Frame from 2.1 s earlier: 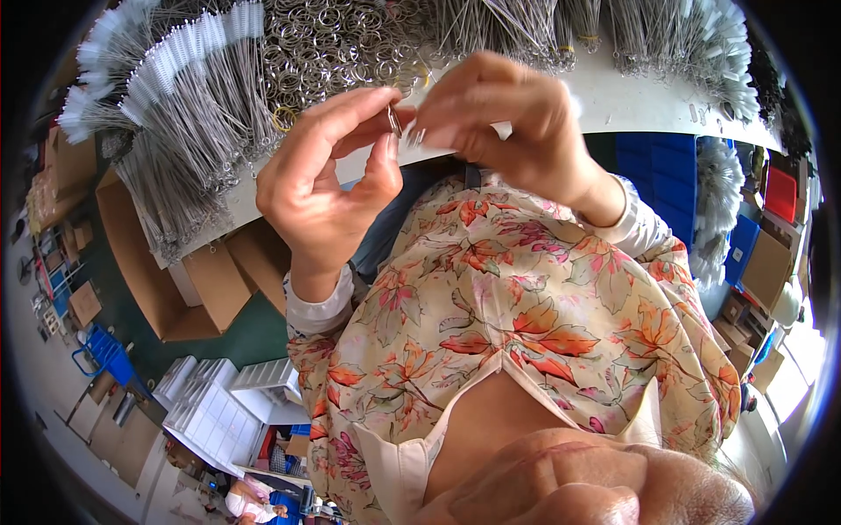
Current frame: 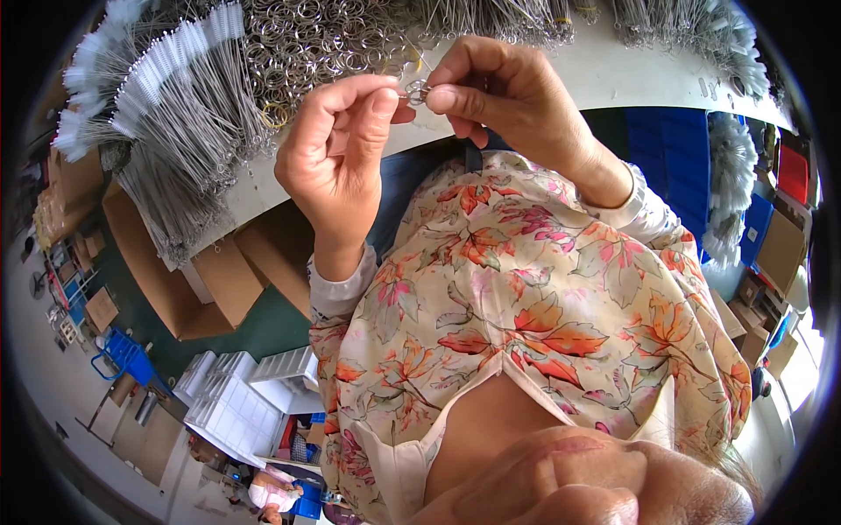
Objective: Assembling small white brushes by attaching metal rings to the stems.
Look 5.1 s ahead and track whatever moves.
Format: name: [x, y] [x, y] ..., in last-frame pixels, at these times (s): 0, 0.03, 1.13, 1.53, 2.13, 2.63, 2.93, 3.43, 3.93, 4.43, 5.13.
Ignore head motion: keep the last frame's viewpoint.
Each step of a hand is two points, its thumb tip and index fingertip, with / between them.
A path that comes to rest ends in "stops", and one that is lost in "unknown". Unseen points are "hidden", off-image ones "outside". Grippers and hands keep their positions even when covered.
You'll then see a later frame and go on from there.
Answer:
bunch of small white wire brushes: [467, 112] [467, 111] [507, 143] [555, 106] [484, 118] [541, 177] [612, 85] [505, 99] [529, 85] [534, 78] [456, 108]
metal ring: [410, 94] [411, 94] [443, 84] hidden hidden hidden hidden hidden hidden hidden hidden
metal ring: hidden hidden hidden hidden hidden hidden hidden [380, 60] [395, 104] [392, 119] [384, 83]
left hand: [387, 96]/[385, 81] [389, 97]/[388, 86] [486, 149]/[477, 132] [478, 129]/[488, 127] [394, 146]/[277, 37] [502, 207]/[492, 188] [400, 68]/[399, 59] [364, 50]/[372, 46] [401, 113]/[390, 72] [391, 123]/[391, 78] [379, 96]/[372, 51]
right hand: [433, 94]/[436, 98] [430, 95]/[434, 98] [463, 90]/[457, 98] [539, 66]/[520, 65] [435, 111]/[432, 118] [499, 188]/[502, 202] [521, 99]/[528, 95] [455, 86]/[452, 82] [443, 132]/[427, 119] [438, 133]/[420, 124] [403, 76]/[398, 83]

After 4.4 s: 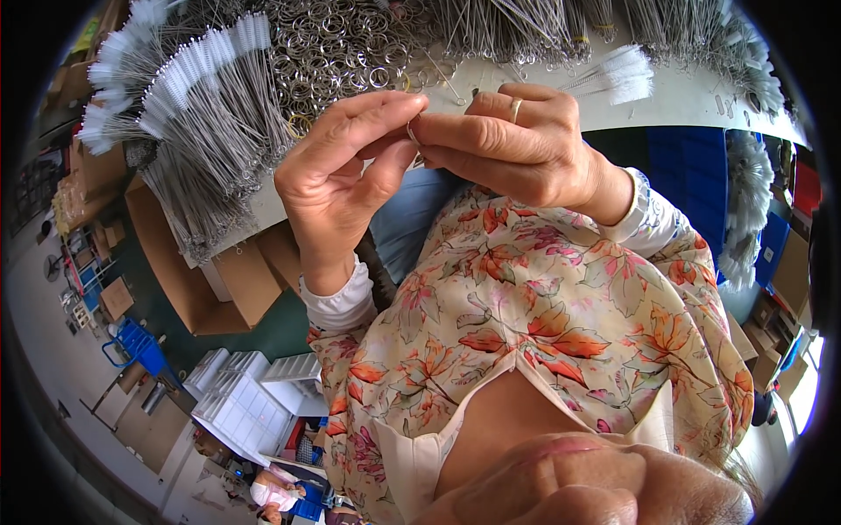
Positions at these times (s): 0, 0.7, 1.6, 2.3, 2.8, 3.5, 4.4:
bunch of small white wire brushes: [552, 100] [476, 128] [478, 112] stops
metal ring: [414, 135] [407, 99] [398, 150] [398, 150] [398, 150] [398, 150] hidden
bunch of white wire brushes: hidden hidden hidden hidden hidden [154, 200] outside
left hand: [413, 142]/[413, 100] [402, 116]/[395, 73] [255, 75]/[248, 84] [199, 175]/[192, 186] [184, 187]/[185, 195] [156, 201]/[161, 192] [466, 8]/outside
right hand: [457, 152]/[439, 144] [424, 99]/[420, 104] [411, 25]/[417, 15] unknown

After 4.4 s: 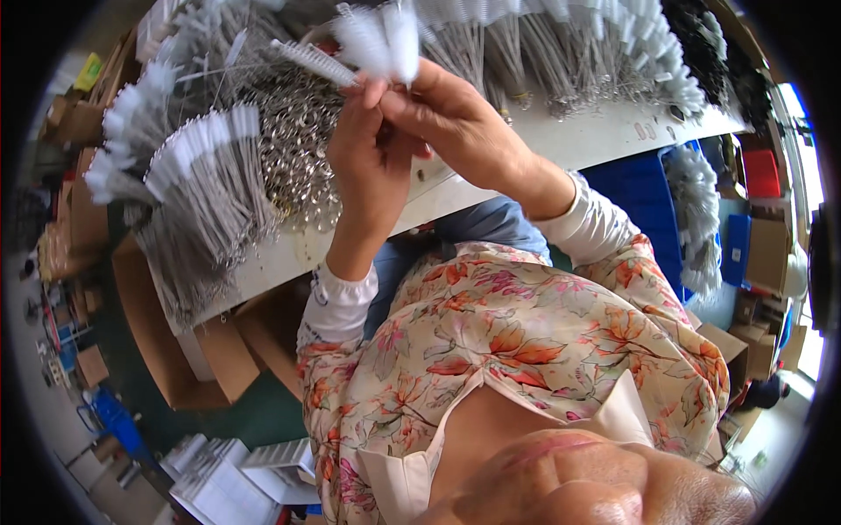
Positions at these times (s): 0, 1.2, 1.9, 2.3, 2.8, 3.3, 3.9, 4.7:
bunch of small white wire brushes: [427, 192] [427, 192] [418, 192] [401, 195] [375, 200] [377, 201] [370, 202] [360, 203]
metal ring: hidden hidden [353, 224] [346, 205] [337, 185] [337, 180] [338, 171] [324, 173]
bunch of white wire brushes: [388, 85] [502, 198] [434, 197] [421, 205] [388, 193] [393, 202] [402, 188] [407, 184]
left hand: [403, 106]/[397, 85] [426, 236]/[412, 219] [341, 221]/[340, 207] [351, 214]/[343, 185] [333, 192]/[319, 162] [327, 192]/[320, 155] [334, 178]/[328, 145] [297, 165]/[320, 163]
right hand: [386, 113]/[365, 97] [465, 217]/[465, 218] [384, 220]/[378, 214] [387, 208]/[384, 217] [349, 170]/[349, 177] [362, 181]/[361, 183] [370, 176]/[365, 179] [357, 165]/[343, 163]

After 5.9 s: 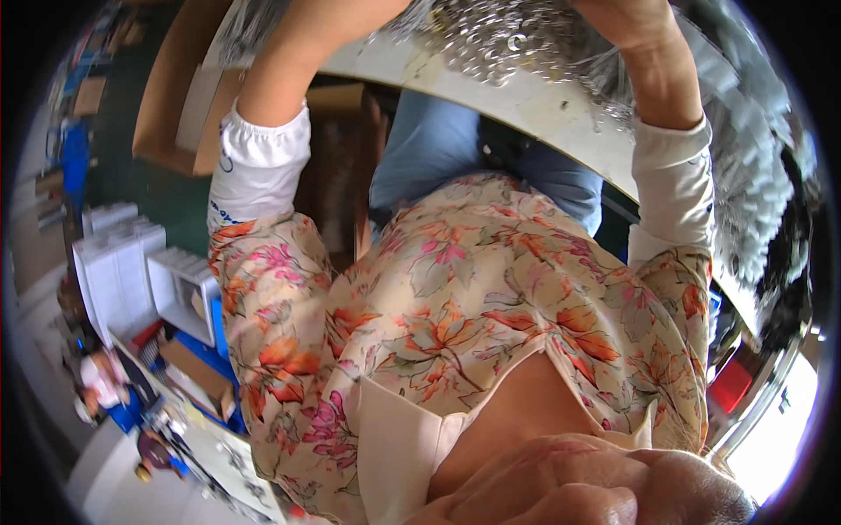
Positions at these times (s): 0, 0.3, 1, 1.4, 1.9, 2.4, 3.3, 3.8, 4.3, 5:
bunch of small white wire brushes: [317, 168] [295, 179] hidden hidden hidden hidden hidden hidden hidden hidden
metal ring: [361, 128] [343, 140] hidden hidden hidden hidden hidden hidden hidden hidden
bunch of white wire brushes: [322, 169] [295, 179] hidden hidden hidden hidden hidden hidden hidden hidden
bunch of small white wire brushes: hidden hidden hidden hidden hidden outside hidden hidden outside [560, 105]
left hand: outside [337, 148]/[339, 139] [241, 166]/[242, 160] outside outside outside unknown
right hand: outside [452, 100]/[445, 111] [505, 75]/[493, 88] [643, 17]/[627, 11] outside outside [693, 15]/[702, 24] unknown

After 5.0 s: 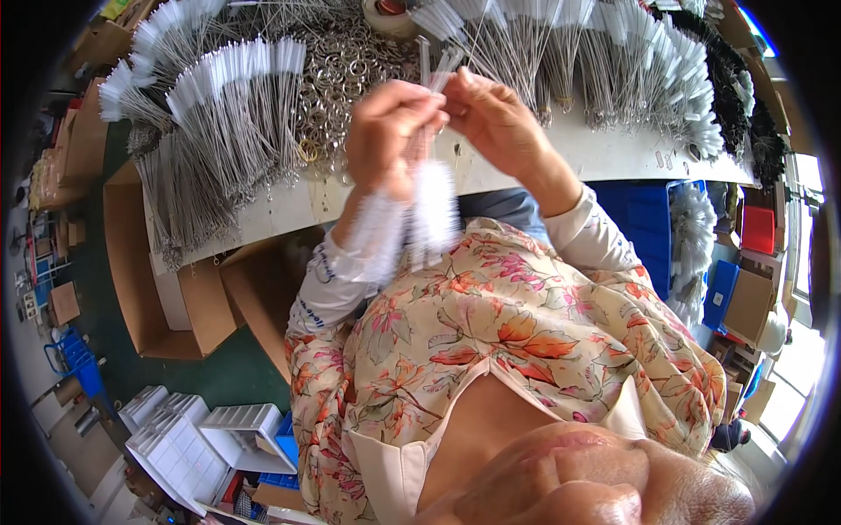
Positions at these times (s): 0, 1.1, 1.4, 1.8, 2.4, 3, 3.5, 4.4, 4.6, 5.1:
bunch of small white wire brushes: [423, 151] [552, 144] [498, 147] [482, 152] [455, 150] [445, 147] [456, 166] [445, 158] [445, 154] [458, 155]
metal ring: hidden hidden [372, 102] [416, 115] [397, 127] [395, 121] [398, 120] [398, 131] [393, 130] [390, 177]
left hand: [436, 112]/[431, 101] [381, 133]/[381, 123] [383, 110]/[375, 104] [401, 112]/[414, 102] [392, 138]/[388, 104] [385, 133]/[388, 100] [388, 135]/[388, 103] [388, 136]/[392, 106] [385, 134]/[391, 107] [277, 95]/[261, 99]
right hand: [470, 72]/[437, 85] [488, 162]/[487, 161] [463, 135]/[454, 139] [426, 151]/[426, 137] [422, 139]/[411, 139] [415, 116]/[407, 124] [423, 111]/[413, 124] [413, 126]/[403, 133] [411, 133]/[405, 137] [412, 183]/[405, 178]

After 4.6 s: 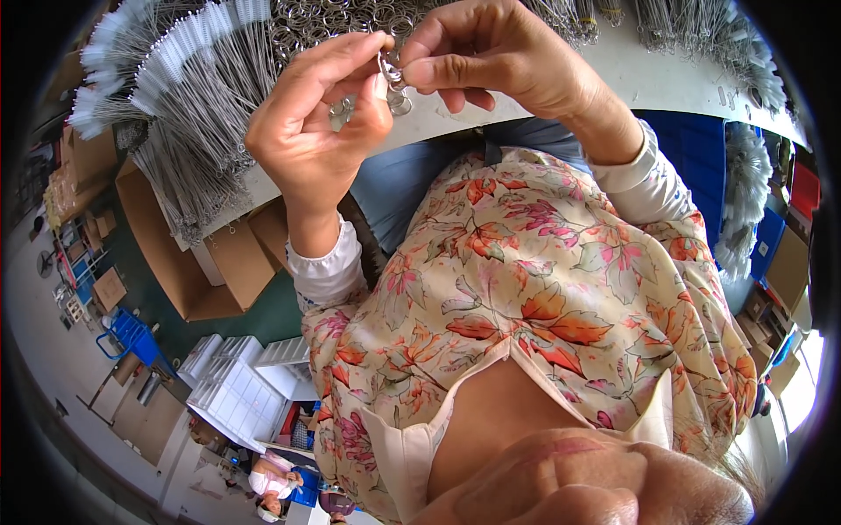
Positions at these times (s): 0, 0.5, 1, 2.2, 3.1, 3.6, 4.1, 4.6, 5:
bunch of small white wire brushes: [467, 85] [490, 75] [483, 81] stops
metal ring: [386, 68] [406, 110] [398, 111] [398, 111] [398, 111] hidden hidden hidden [395, 106]
metal-stemmed white brush bunch: hidden hidden hidden hidden [129, 197] outside [527, 57] [528, 123] [695, 97]
left hand: [378, 74]/[375, 40] [255, 45]/[240, 54] [251, 46]/[246, 51] [183, 158]/[186, 161] [121, 193]/[130, 170] outside [501, 83]/[510, 44] [465, 127]/[445, 87] [394, 113]/[381, 114]
right hand: [411, 69]/[406, 74] [435, 114]/[425, 109] outside unknown

